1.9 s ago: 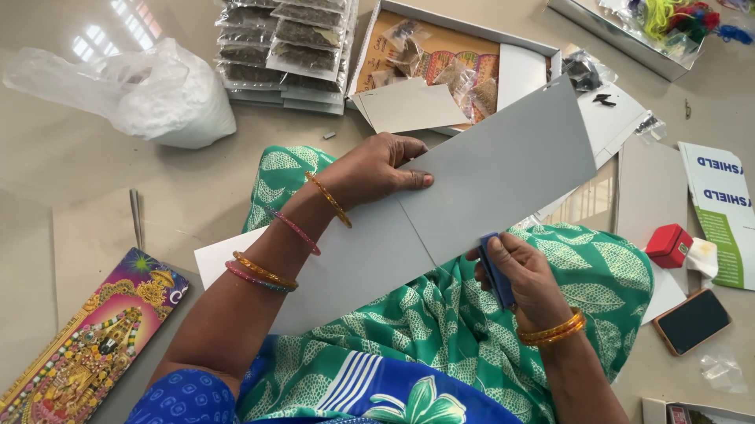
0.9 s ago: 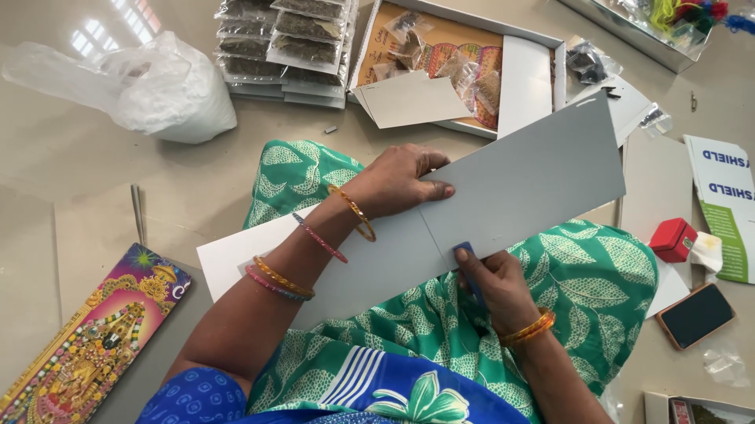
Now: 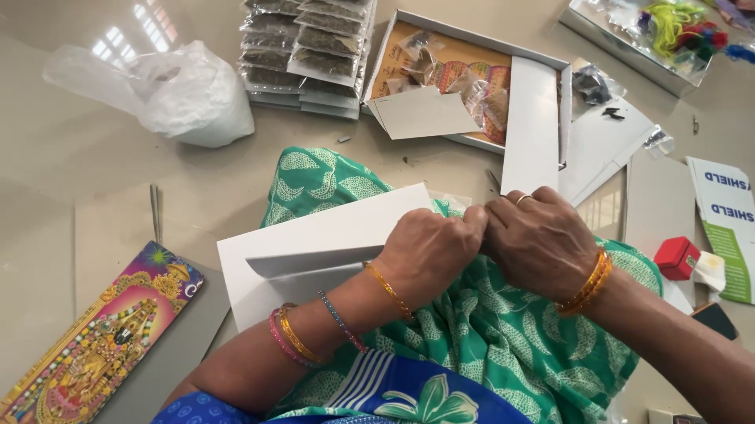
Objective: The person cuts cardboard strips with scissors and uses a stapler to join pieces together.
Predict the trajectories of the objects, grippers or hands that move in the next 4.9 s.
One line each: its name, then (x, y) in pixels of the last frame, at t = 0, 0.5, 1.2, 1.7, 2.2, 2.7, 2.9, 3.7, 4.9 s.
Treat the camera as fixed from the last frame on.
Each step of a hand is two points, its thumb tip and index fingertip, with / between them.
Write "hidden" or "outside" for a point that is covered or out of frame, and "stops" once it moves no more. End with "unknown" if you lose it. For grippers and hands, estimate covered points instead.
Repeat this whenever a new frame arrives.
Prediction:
blue stapler: (488, 277) (499, 227) (665, 199) (609, 219) (597, 221) (602, 226) (609, 232) (631, 238) (525, 237)
long two-piece cardboard strip: (372, 256) (395, 244) (548, 90) (552, 121) stops
long white and grey cardboard strip: (324, 238) (324, 238) (324, 238) (324, 238) (324, 238) (324, 238) (324, 238) (315, 265) (342, 269)
short white and grey card: (427, 114) (427, 114) (427, 114) (437, 115) (437, 120) (554, 149) (553, 166) (595, 166) (455, 210)
left hand: (465, 230)/(461, 220) (457, 230)/(463, 214) (520, 107)/(507, 98) (410, 151)/(402, 123) (403, 162)/(403, 122) (474, 145)/(474, 144) (469, 173)/(454, 150) (423, 256)/(427, 247) (414, 210)/(408, 197)
right hand: (487, 237)/(492, 220) (502, 242)/(500, 194) (720, 172)/(697, 172) (633, 195)/(617, 198) (617, 197)/(603, 198) (594, 202)/(604, 194) (593, 212)/(616, 205) (631, 211)/(634, 206) (506, 216)/(528, 208)

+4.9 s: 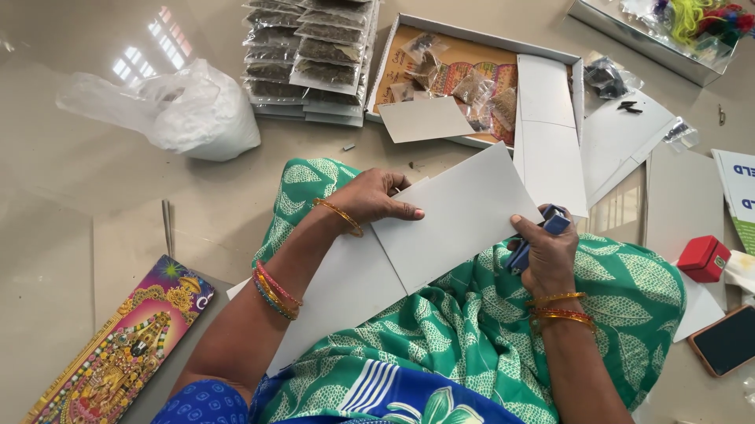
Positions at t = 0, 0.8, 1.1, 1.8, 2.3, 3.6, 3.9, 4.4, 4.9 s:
blue stapler: (537, 238) (537, 236) (541, 236) (544, 235) (479, 264) (470, 249) (481, 242) (484, 239) (466, 256)
long white and grey cardboard strip: (348, 280) (348, 281) (350, 280) (352, 278) (343, 270) (332, 287) (334, 287) (336, 287) (334, 281)
short white and grey card: (458, 218) (458, 216) (462, 215) (466, 212) (456, 167) (453, 172) stops
left hand: (420, 217)/(414, 203) (418, 218)/(412, 203) (419, 216)/(413, 204) (416, 216)/(412, 205) (401, 181)/(405, 165) (398, 199)/(377, 166) (401, 206)/(381, 175) (402, 205)/(385, 178) (400, 203)/(390, 178)
right hand: (517, 218)/(540, 208) (517, 214)/(540, 206) (520, 214)/(544, 206) (526, 211)/(549, 204) (471, 239)/(457, 236) (457, 229)/(473, 220) (472, 218)/(481, 210) (470, 217)/(484, 210) (454, 233)/(446, 236)

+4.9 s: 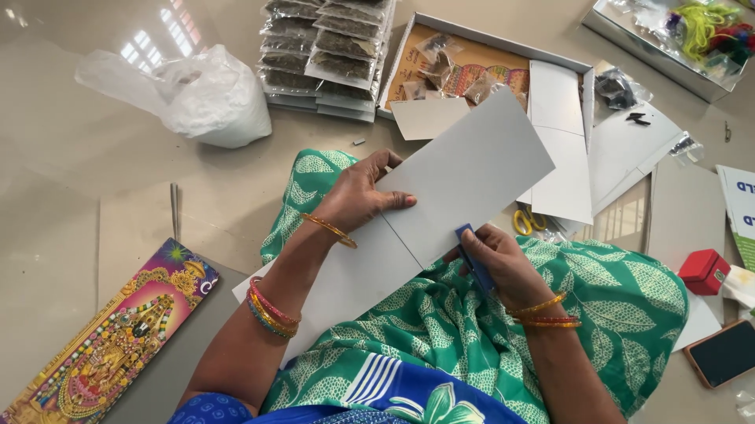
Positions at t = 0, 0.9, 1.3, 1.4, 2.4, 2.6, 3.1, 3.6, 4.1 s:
blue stapler: (475, 258) (488, 256) (458, 274) (458, 274) (498, 227) (508, 215) (573, 177) (637, 213) (634, 206)
long white and grey cardboard strip: (354, 273) (357, 275) (362, 274) (365, 273) (342, 234) (342, 236) (454, 203) (576, 88) (575, 73)
short white and grey card: (466, 177) (486, 184) (487, 184) (493, 184) (492, 220) (492, 227) (542, 195) (562, 174) (577, 179)
left hand: (415, 201)/(405, 176) (431, 209)/(419, 176) (437, 209)/(427, 176) (425, 210)/(417, 177) (473, 223)/(466, 232) (461, 218)/(456, 226) (398, 206)/(400, 202) (529, 132)/(497, 114) (450, 149)/(462, 145)
right hand: (465, 234)/(455, 238) (469, 238)/(471, 248) (443, 260)/(440, 262) (444, 262)/(443, 269) (493, 231)/(502, 223) (508, 231)/(506, 198) (569, 184)/(580, 164) (664, 183)/(644, 189) (593, 197)/(617, 191)

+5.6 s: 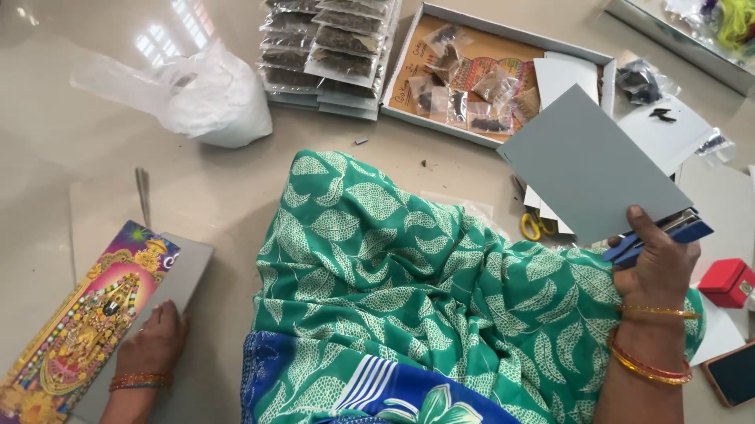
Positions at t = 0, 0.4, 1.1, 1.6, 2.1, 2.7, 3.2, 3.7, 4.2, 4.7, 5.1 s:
blue stapler: (656, 238) (656, 235) (642, 232) (636, 232) (641, 233) (538, 253) (515, 242) (481, 220) (476, 218) (474, 217) (484, 206)
short white and grey card: (593, 165) (598, 158) (573, 165) (570, 167) (576, 165) (454, 263) (436, 263) (412, 245) (410, 247) (409, 249) (403, 237)
long white and grey cardboard strip: hidden hidden (230, 248) (236, 251) (321, 304) (324, 269) (292, 299) (287, 277) (281, 293) stops
stack of grey cardboard strips: (171, 294) (249, 225) (225, 255) (212, 217) stops
left hand: (185, 319)/(162, 312) (256, 247)/(252, 234) (267, 258)/(202, 210) (228, 240)/(191, 210) (271, 250)/(299, 254) (389, 180)/(382, 191) (255, 276)/(281, 246) (366, 220)/(350, 195) (365, 238)/(355, 213) (364, 245)/(362, 222) (358, 231)/(356, 210)
right hand: (629, 206)/(652, 195) (632, 205)/(654, 194) (619, 203)/(636, 192) (614, 204)/(629, 194) (619, 204)/(634, 193) (512, 250)/(519, 244) (486, 242)/(498, 231) (454, 224)/(468, 208) (448, 224)/(462, 206) (448, 226)/(459, 207) (456, 216)/(475, 203)

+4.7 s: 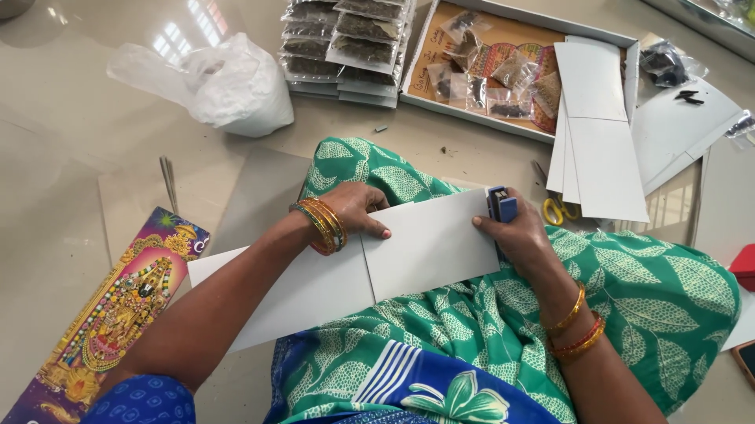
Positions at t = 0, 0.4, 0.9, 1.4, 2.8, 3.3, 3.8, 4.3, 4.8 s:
blue stapler: (501, 212) (513, 201) (502, 253) (498, 254) (535, 229) (524, 242) (494, 260) (472, 276) (483, 273)
short white and grey card: (431, 244) (425, 232) (472, 158) (473, 166) (486, 175) (481, 170) (485, 173) (497, 172) (519, 173)
long white and grey cardboard strip: (301, 286) (301, 285) (345, 291) (345, 286) (358, 286) (352, 285) (351, 285) (360, 276) (372, 257)
left hand: (388, 238)/(385, 215) (382, 223)/(380, 202) (407, 174)/(410, 157) (411, 186)/(407, 170) (422, 195)/(417, 180) (415, 191)/(412, 178) (420, 196)/(417, 183) (431, 196)/(429, 183) (410, 190)/(398, 172)
right hand: (474, 220)/(486, 201) (482, 211)/(502, 198) (496, 230)/(474, 225) (490, 227)/(470, 225) (513, 203)/(523, 199) (512, 213)/(517, 211) (481, 236)/(476, 246) (456, 258)/(454, 263) (465, 250)/(469, 277)

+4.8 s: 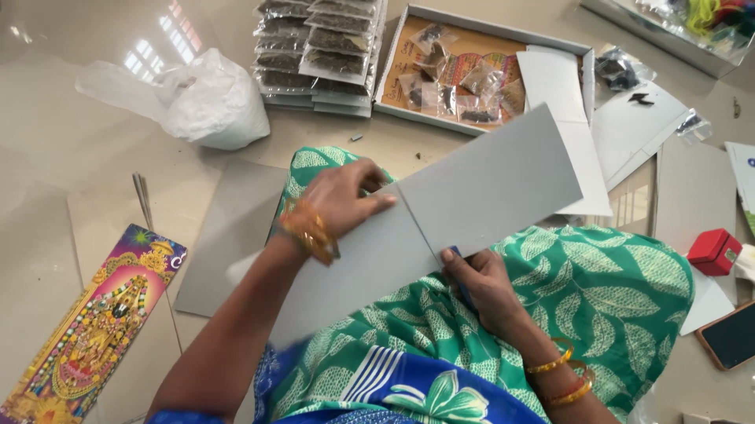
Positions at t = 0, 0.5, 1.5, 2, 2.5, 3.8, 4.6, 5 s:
blue stapler: (461, 276) (468, 269) (561, 196) (558, 212) (546, 230) (489, 314) stops
short white and grey card: (490, 179) (531, 199) (487, 241) (475, 239) (478, 236) hidden hidden hidden
long white and grey cardboard strip: (354, 265) (375, 179) (458, 76) (527, 82) (494, 83) (399, 150) (473, 17) outside
bundle of joined white cardboard strips: (569, 124) (569, 124) (569, 124) (569, 124) (569, 124) (543, 112) (515, 29) outside
left hand: (388, 198)/(377, 182) (446, 238)/(459, 246) (432, 203)/(425, 192) (439, 194)/(441, 161) (447, 200)/(449, 166) (360, 135)/(369, 128) (442, 67)/(434, 38) (502, 88)/(497, 60)
right hand: (444, 255)/(448, 281) (475, 228)/(460, 249) (529, 219)/(535, 169) (529, 228)/(530, 203) (518, 232)/(517, 214) (541, 160)/(550, 168) (535, 142)/(517, 125) (563, 116)/(563, 100)

